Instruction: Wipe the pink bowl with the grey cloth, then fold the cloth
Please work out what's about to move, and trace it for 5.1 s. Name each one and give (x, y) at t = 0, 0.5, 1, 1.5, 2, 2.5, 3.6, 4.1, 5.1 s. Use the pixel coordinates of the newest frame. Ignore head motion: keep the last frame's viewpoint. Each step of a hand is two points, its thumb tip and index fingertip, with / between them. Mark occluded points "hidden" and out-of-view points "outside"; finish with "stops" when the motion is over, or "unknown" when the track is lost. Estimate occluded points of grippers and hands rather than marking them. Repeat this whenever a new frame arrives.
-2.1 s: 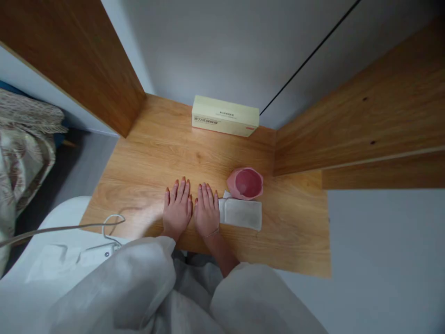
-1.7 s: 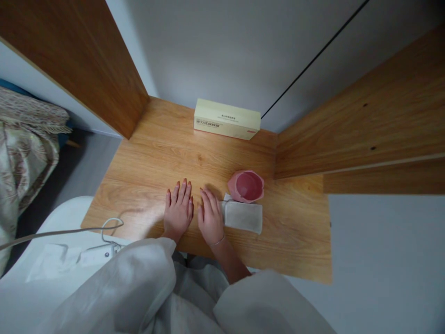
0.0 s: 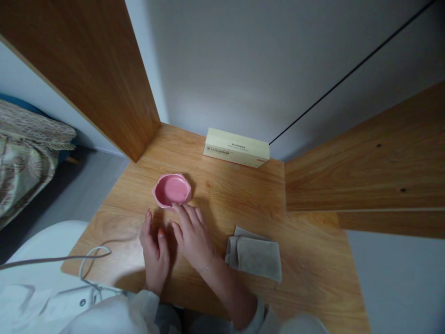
grey cloth: (254, 256) (254, 256) (249, 254) (169, 244) (161, 241) (160, 239) (159, 239) (166, 241) (237, 234)
left hand: (161, 233)/(149, 216) (163, 238)/(163, 241) (175, 238)/(180, 236) (154, 236)/(150, 227) (177, 247)/(175, 228) (176, 245)/(177, 226) (172, 250)/(174, 231) (154, 246)/(158, 229) (171, 202)/(164, 186)
right hand: (175, 222)/(172, 206) (241, 256)/(247, 237) (268, 248)/(275, 240) (189, 243)/(201, 222) (207, 243)/(212, 224) (211, 245)/(220, 224) (211, 244)/(220, 224) (187, 253)/(184, 237) (245, 245)/(243, 243)

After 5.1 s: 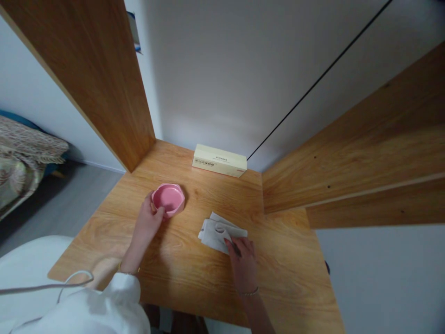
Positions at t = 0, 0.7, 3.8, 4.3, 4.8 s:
pink bowl: (169, 199) (198, 223) (204, 224) (203, 224) (204, 220)
grey cloth: (222, 235) (219, 233) (215, 248) stops
left hand: (163, 206)/(158, 192) (195, 233)/(186, 216) (202, 236)/(184, 212) (199, 232)/(189, 214) (203, 236)/(185, 213)
right hand: (228, 242)/(227, 242) (213, 222)/(222, 207) (219, 219)/(227, 206) (218, 219)/(225, 203) (217, 219)/(224, 208)

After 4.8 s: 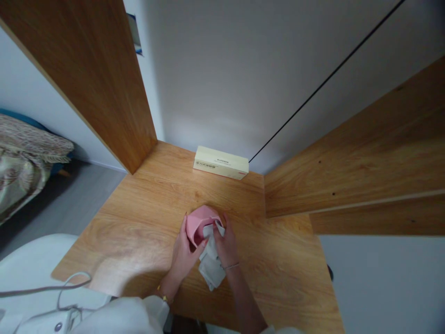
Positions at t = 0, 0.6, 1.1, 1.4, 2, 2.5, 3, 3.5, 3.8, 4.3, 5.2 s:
pink bowl: (203, 225) (202, 228) (203, 230) (205, 226) (193, 217) (222, 219) (236, 216) stops
grey cloth: (213, 257) (213, 258) (217, 257) (214, 257) (211, 259) (217, 267) (215, 263) (221, 260) (235, 253) (251, 257) (240, 254)
left hand: (203, 240)/(184, 217) (202, 242)/(185, 217) (198, 242)/(189, 220) (203, 242)/(187, 217) (182, 222)/(177, 214) (211, 240)/(202, 217) (199, 278)/(198, 264) (220, 256)/(223, 255) (217, 261)/(213, 241) (209, 258)/(208, 232) (226, 270)/(237, 258)
right hand: (216, 223)/(224, 211) (217, 223)/(226, 211) (218, 224)/(228, 205) (218, 223)/(224, 212) (199, 261)/(211, 229) (236, 221)/(231, 222) (248, 219)/(245, 218) (217, 280)/(226, 246) (248, 253)/(246, 248) (278, 257)/(279, 254) (269, 262)/(272, 265)

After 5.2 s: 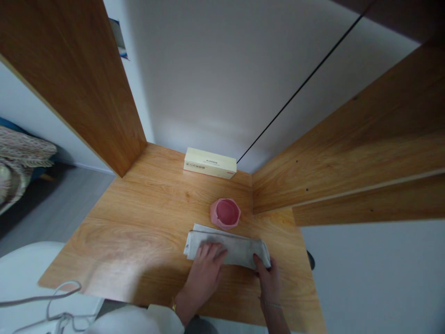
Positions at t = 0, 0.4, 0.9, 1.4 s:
grey cloth: (229, 249) (218, 246) (208, 245) (227, 249)
left hand: (216, 264)/(226, 252) (203, 260)/(215, 250) (190, 243)/(189, 238) (209, 250)/(212, 238)
right hand: (256, 254)/(259, 256) (230, 254)/(235, 246) (226, 248)/(231, 238) (246, 243)/(250, 233)

